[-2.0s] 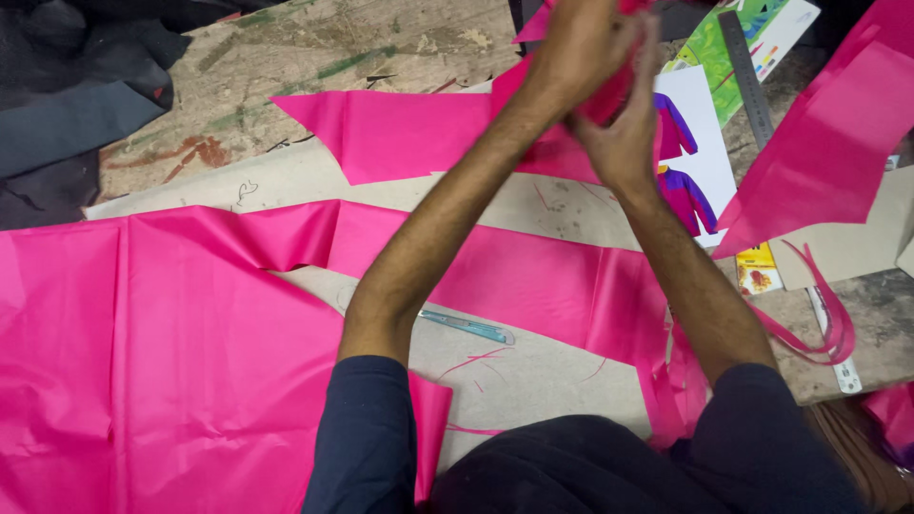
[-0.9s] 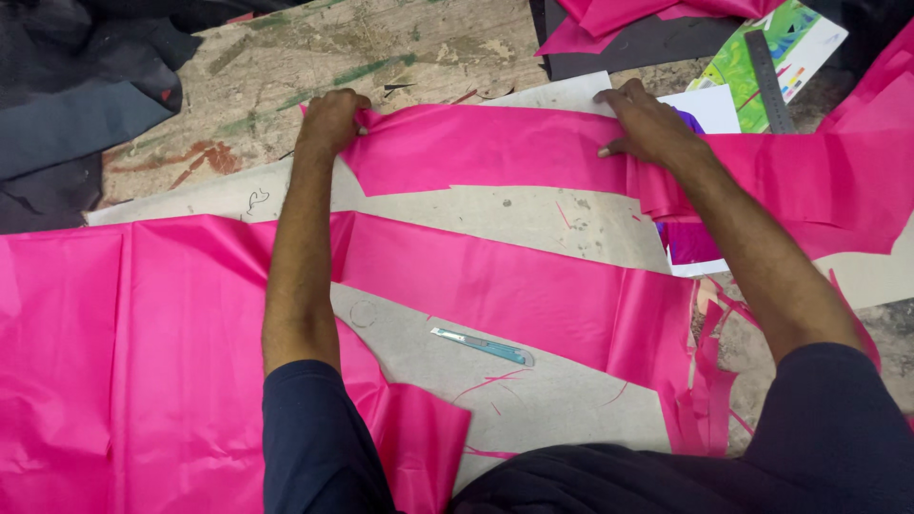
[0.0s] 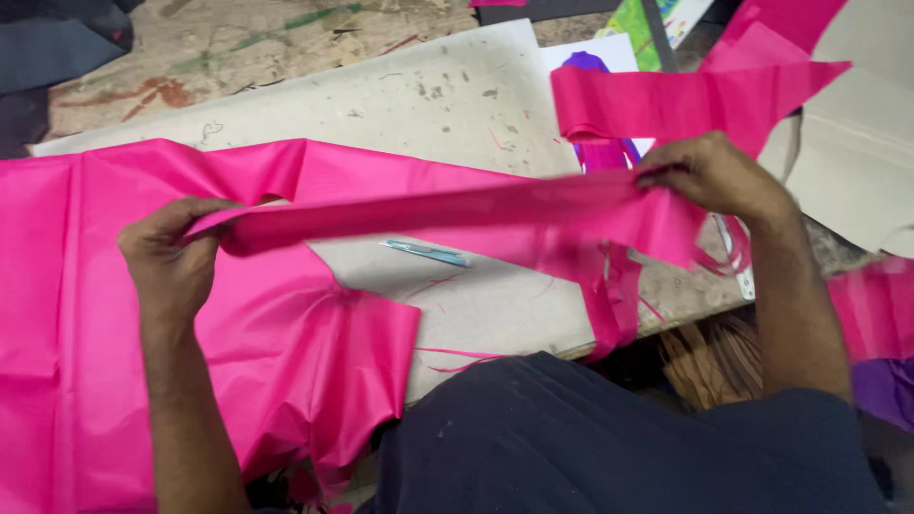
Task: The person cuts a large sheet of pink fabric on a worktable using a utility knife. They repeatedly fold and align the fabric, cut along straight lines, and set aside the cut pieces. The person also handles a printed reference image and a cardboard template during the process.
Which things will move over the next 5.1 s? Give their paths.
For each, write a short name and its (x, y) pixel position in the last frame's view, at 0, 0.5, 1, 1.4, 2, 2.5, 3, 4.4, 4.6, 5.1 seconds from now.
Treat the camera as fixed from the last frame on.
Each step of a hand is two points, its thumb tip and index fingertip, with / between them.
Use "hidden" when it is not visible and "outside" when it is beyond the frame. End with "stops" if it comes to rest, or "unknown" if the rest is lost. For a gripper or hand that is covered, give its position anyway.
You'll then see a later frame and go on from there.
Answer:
pointed pink fabric strip: (450, 214) (516, 280) (518, 270) stops
pointed pink fabric strip: (685, 103) (685, 103) (685, 103) (666, 102) (658, 110) (653, 115) (663, 114) (654, 104) (655, 106) (661, 108)
left hand: (229, 219)/(238, 206) (383, 255)/(373, 224) (578, 130)/(592, 100) (577, 116)/(575, 111) (558, 121)/(557, 117) (556, 134)/(553, 121) (563, 120)/(556, 119) (603, 114)/(596, 115) (606, 139)/(595, 116) (597, 102)/(595, 104)
right hand: (654, 180)/(640, 172) (634, 238)/(633, 219) (587, 150)/(601, 111) (588, 143)/(615, 116) (740, 130)/(768, 125) (732, 130)/(757, 137) (736, 132)/(754, 136) (682, 110)/(670, 93) (702, 95)/(686, 77) (724, 144)/(753, 117)

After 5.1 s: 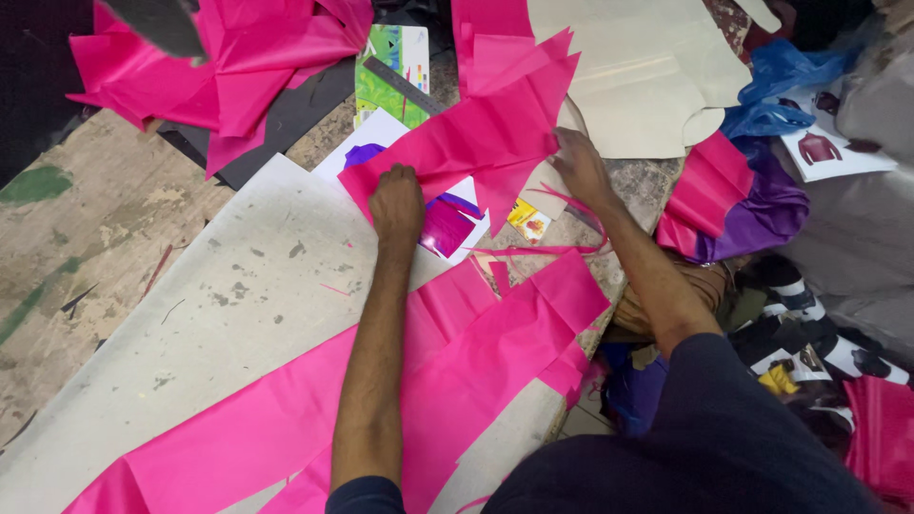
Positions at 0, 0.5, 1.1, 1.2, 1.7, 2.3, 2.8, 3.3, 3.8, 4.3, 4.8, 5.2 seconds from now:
large pink fabric sheet: (214, 443) (214, 443) (214, 443) (214, 443) (214, 443) (214, 443) (214, 443) (214, 443) outside outside outside outside
pointed pink fabric strip: (464, 140) (472, 133) (191, 257) (185, 289) (388, 396) (395, 459) (462, 344) (459, 357) (461, 348) (494, 346) (490, 378) (504, 373)
left hand: (409, 177)/(409, 179) (415, 162)/(411, 151) (194, 290)/(174, 286) (207, 314)/(192, 307) outside/(254, 496) (409, 462)/(380, 501) (316, 489)/(306, 491) (424, 513)/outside outside outside outside outside
right hand: (540, 148)/(546, 114) (548, 157)/(539, 123) (510, 172)/(497, 152) (469, 202)/(449, 176) (447, 332)/(386, 345) (573, 403)/(561, 437) (580, 256)/(556, 226) (569, 269)/(553, 229) (561, 262)/(549, 242) (577, 247)/(526, 224) (574, 343)/(532, 312) (621, 333)/(585, 291)

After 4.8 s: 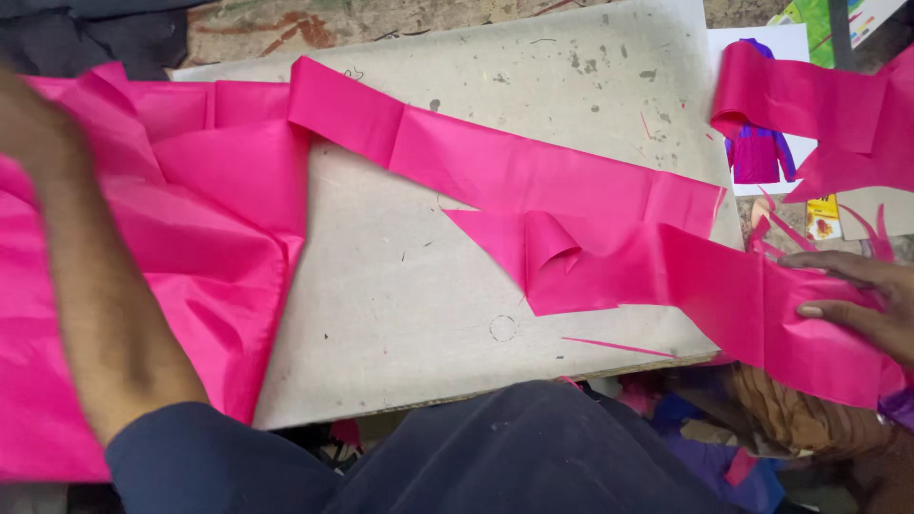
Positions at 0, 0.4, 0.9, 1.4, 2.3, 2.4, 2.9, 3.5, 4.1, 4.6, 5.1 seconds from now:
large pink fabric sheet: (171, 257) (184, 205) (217, 222) (144, 316) stops
pointed pink fabric strip: (685, 278) (693, 288) (693, 266) (842, 335) (546, 279) (541, 280) (538, 283) (539, 288) (537, 291) (531, 279) (531, 279)
left hand: (85, 64)/(70, 3) (361, 114)/(350, 94) (274, 93)/(248, 33) (516, 306)/(511, 296) (388, 291)/(366, 273) (384, 286)/(364, 270) (364, 282)/(348, 273) (339, 287)/(333, 284) (340, 289)/(330, 280) (451, 320)/(452, 306) (428, 349)/(418, 325)
right hand: (796, 307)/(783, 262) (851, 331)/(850, 283) (831, 294)/(837, 258) outside (651, 290)/(662, 244) (640, 306)/(648, 261) (638, 323)/(645, 280) (640, 326)/(646, 284) (645, 329)/(646, 283) (651, 332)/(646, 285) (686, 323)/(683, 283)

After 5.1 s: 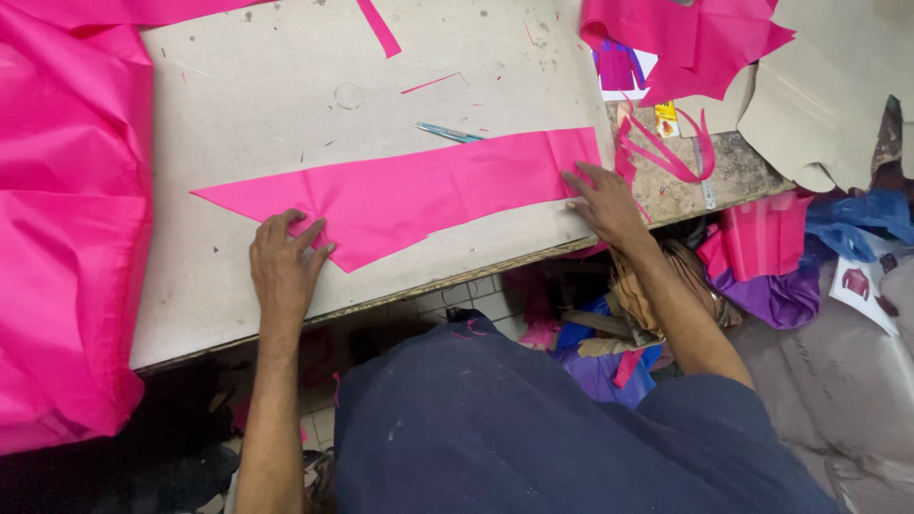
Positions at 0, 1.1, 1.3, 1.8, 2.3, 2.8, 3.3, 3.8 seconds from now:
light blue utility knife: (448, 134) (442, 98) (415, 173) (375, 225) (372, 224) (391, 218) (485, 197) (429, 222)
left hand: (334, 249)/(320, 223) (353, 251)/(327, 199) (355, 248)/(325, 197) (354, 246)/(330, 198) (352, 246)/(338, 198) (349, 244)/(341, 200) (345, 241)/(337, 205) (340, 235)/(324, 198)
right hand: (569, 207)/(563, 171) (447, 101)/(445, 89) (431, 168)/(410, 162) (385, 223)/(361, 229) (384, 224)/(356, 228) (402, 217)/(375, 224) (497, 201)/(469, 202) (449, 226)/(436, 220)

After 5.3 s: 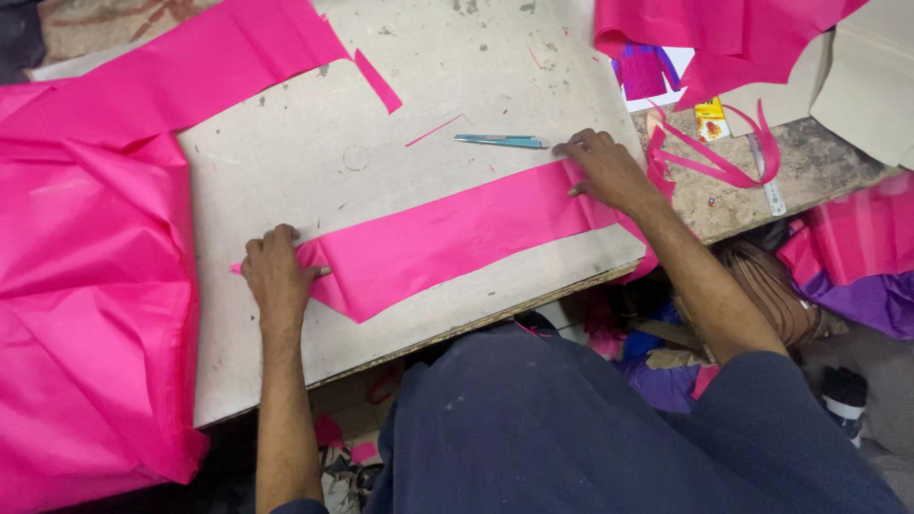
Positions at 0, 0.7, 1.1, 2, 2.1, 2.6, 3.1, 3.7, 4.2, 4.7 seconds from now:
large pink fabric sheet: (93, 271) (93, 271) (93, 271) (93, 271) (93, 271) (93, 271) (93, 271) outside outside (20, 293)
pointed pink fabric strip: (443, 236) (484, 220) (670, 67) (688, 14) stops
left hand: (324, 270)/(293, 235) (356, 267)/(340, 261) (584, 46)/(572, 36) (756, 56)/(780, 48) (891, 171)/outside (881, 376)/outside (497, 340)/(496, 317) (187, 365)/(95, 396) (166, 373)/(107, 397) (12, 464)/outside
right hand: (571, 197)/(558, 153) (650, 186)/(638, 153) (836, 42)/(846, 7) (799, 59)/(798, 49) (725, 114)/(721, 109) (589, 303)/(568, 308) (425, 250)/(404, 237) (304, 27)/(324, 10) outside (727, 118)/(719, 106)

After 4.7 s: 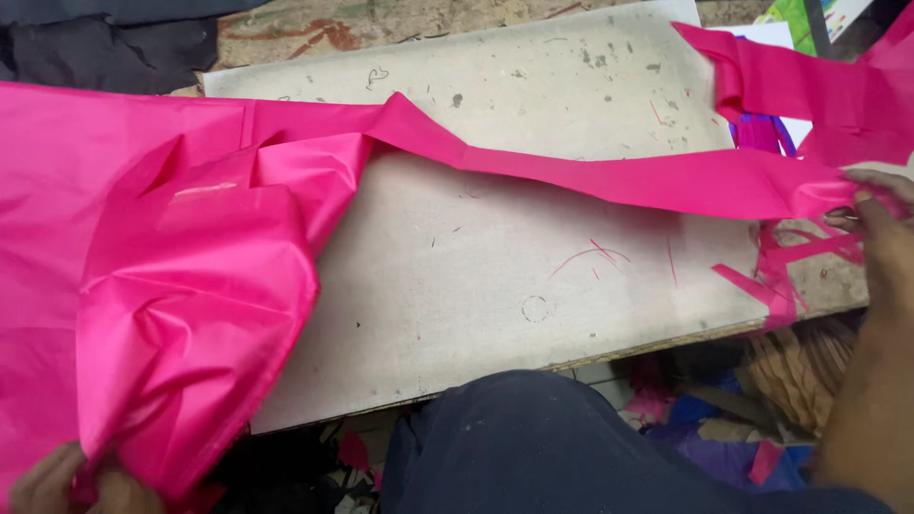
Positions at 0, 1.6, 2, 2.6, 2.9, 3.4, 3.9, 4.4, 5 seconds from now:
large pink fabric sheet: (171, 278) (207, 279) (145, 270) (177, 294) (185, 243) (204, 235) stops
pointed pink fabric strip: (807, 83) (807, 83) (807, 83) (807, 83) (807, 83) (807, 83) (807, 83) (807, 83) (789, 117)
left hand: (105, 443)/(70, 445) (45, 268)/outside (12, 244)/outside unknown
right hand: (856, 197)/(849, 184) (767, 301)/(764, 290) (719, 291)/(718, 281) (706, 311)/(705, 302) (700, 299)/(702, 287) (699, 297)/(702, 282) (758, 313)/(778, 282) (808, 222)/(805, 192) (809, 188)/(805, 162)

